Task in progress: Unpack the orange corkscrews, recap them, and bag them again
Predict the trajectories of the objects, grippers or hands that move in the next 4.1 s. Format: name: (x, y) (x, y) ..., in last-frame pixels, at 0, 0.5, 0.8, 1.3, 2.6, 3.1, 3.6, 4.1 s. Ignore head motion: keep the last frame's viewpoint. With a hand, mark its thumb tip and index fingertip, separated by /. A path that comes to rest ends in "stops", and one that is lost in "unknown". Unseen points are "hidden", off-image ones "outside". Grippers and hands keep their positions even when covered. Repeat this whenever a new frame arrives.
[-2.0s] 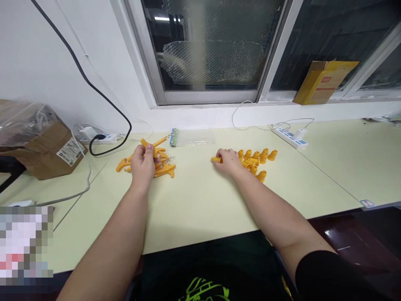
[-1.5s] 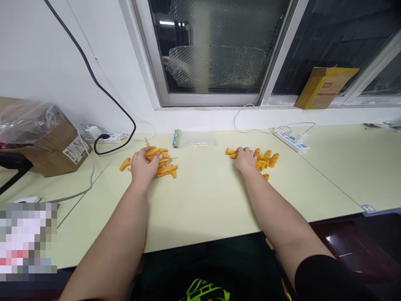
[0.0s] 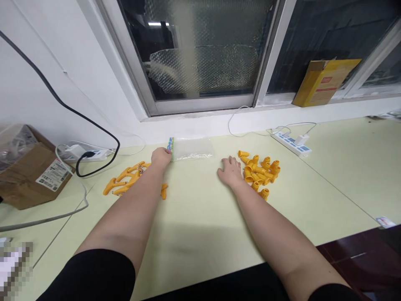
clear plastic bag with colorful header: (190, 149) (199, 162) (200, 164) (196, 165) (203, 186) (207, 184) (200, 188) (199, 199)
left hand: (171, 156)/(171, 153) (183, 178)/(180, 166) (178, 178)/(180, 174) (166, 173)/(162, 165) (196, 183)/(196, 174) (193, 179)/(194, 168) (197, 182)/(200, 171) (224, 205)/(231, 195)
right hand: (220, 169)/(222, 161) (220, 165)/(225, 157) (225, 164)/(227, 157) (222, 163)/(227, 160) (212, 173)/(215, 173) (213, 185)/(209, 179) (204, 189)/(194, 185) unknown

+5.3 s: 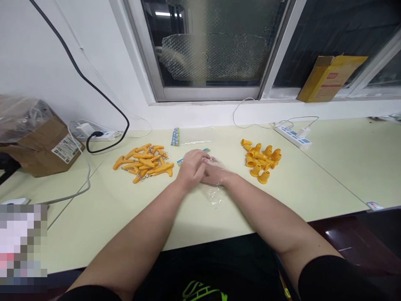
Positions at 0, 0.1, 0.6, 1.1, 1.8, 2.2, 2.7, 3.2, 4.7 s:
clear plastic bag with colorful header: (208, 177) (211, 176) (218, 161) (207, 154) (195, 149) (211, 128) (203, 142) (200, 136) (200, 134)
left hand: (206, 162)/(212, 161) (194, 156)/(200, 157) (194, 150)/(193, 150) (178, 147)/(180, 147) (188, 149)/(190, 144) (186, 146)/(181, 142) (179, 148)/(178, 147) (181, 148)/(175, 138) (198, 169)/(199, 162)
right hand: (195, 179)/(192, 161) (198, 179)/(195, 157) (219, 141)/(199, 148) (233, 133)/(210, 140) (203, 160)/(203, 144) (227, 138)/(218, 136) (222, 146)/(222, 147) (220, 146)/(229, 141) (202, 151)/(204, 142)

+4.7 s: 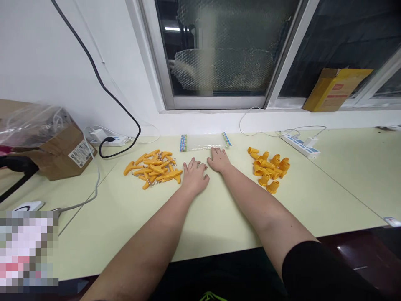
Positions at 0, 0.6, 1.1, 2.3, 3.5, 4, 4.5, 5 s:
orange T-handle corkscrew: hidden hidden (198, 180) (188, 169) (224, 164) (228, 163) (226, 169) (226, 166)
orange T-handle corkscrew: hidden hidden (185, 169) (185, 169) (196, 173) stops
orange corkscrew cap: hidden hidden hidden (232, 172) hidden (241, 175) stops
left hand: (205, 176)/(207, 169) (190, 177)/(190, 166) (198, 185)/(204, 180) (186, 161)/(185, 152) (203, 186)/(203, 173) (188, 163)/(191, 168) stops
right hand: (209, 158)/(211, 149) (232, 170)/(237, 158) (232, 167)/(231, 161) (231, 175)/(226, 171) (224, 165)/(227, 166) (229, 162)/(232, 166) (228, 165)/(230, 167) (229, 162)/(230, 164)

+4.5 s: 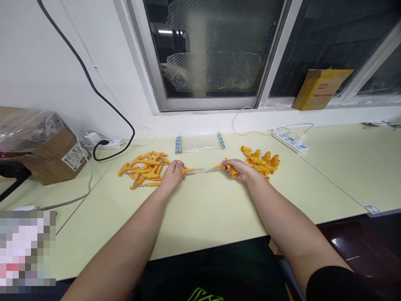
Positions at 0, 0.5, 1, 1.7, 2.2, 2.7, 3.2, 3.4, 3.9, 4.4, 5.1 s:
left hand: (182, 161)/(184, 166) (182, 161)/(184, 166) (185, 162)/(186, 166) (180, 161)/(181, 163) (188, 171)/(183, 166) (190, 171)/(184, 165) (191, 170)/(183, 166) (191, 170)/(183, 166) (189, 171)/(181, 171) (186, 182)/(184, 181) (189, 178)/(194, 175)
right hand: (222, 163)/(224, 165) (222, 161)/(223, 162) (220, 162)/(223, 162) (220, 173)/(222, 165) (221, 167)/(221, 168) (223, 167)/(218, 165) (221, 168)/(217, 165) (221, 169)/(216, 166) (219, 168)/(221, 172) (216, 169)/(222, 168) (220, 178)/(220, 171)

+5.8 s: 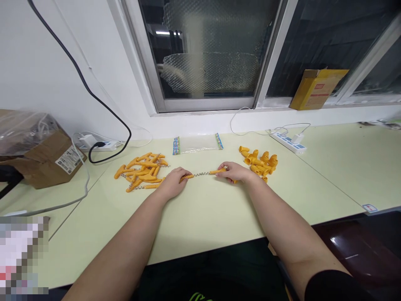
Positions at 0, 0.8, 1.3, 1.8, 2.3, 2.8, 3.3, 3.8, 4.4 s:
orange T-handle corkscrew: (216, 171) (216, 172) (216, 172) (217, 156) (213, 160) (188, 170) (184, 168) (185, 166) (189, 169)
orange corkscrew cap: (234, 181) (234, 181) (233, 180) (231, 162) (223, 170) (213, 174) (220, 160) (211, 167) (206, 171)
left hand: (187, 179)/(192, 176) (188, 180)/(191, 176) (187, 178)/(191, 175) (184, 180)/(187, 171) (191, 176)/(189, 162) (195, 173)/(188, 167) (188, 165)/(186, 166) (188, 166)/(186, 166) (198, 171)/(193, 170)
right hand: (216, 176)/(219, 172) (215, 176)/(218, 172) (216, 168)/(220, 171) (221, 160)/(222, 159) (213, 159)/(221, 161) (208, 180)/(210, 168) (219, 165)/(222, 160) (209, 173)/(211, 166) (203, 170)/(205, 171)

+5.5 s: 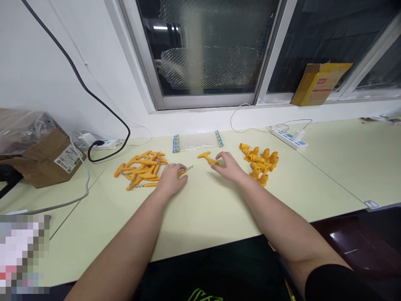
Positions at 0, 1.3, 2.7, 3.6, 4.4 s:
orange T-handle corkscrew: (182, 171) (189, 172) (189, 170) (184, 168) (200, 176)
orange corkscrew cap: hidden (226, 160) (216, 149) stops
orange corkscrew cap: hidden hidden (209, 172) (201, 171) (200, 165)
left hand: (186, 176)/(186, 170) (192, 175)/(188, 168) (201, 173)/(187, 169) (195, 165)/(183, 167) (186, 171)/(189, 168)
right hand: (213, 165)/(217, 160) (225, 166)/(223, 159) (204, 165)/(205, 168) (203, 166)/(203, 167) (219, 152)/(215, 146)

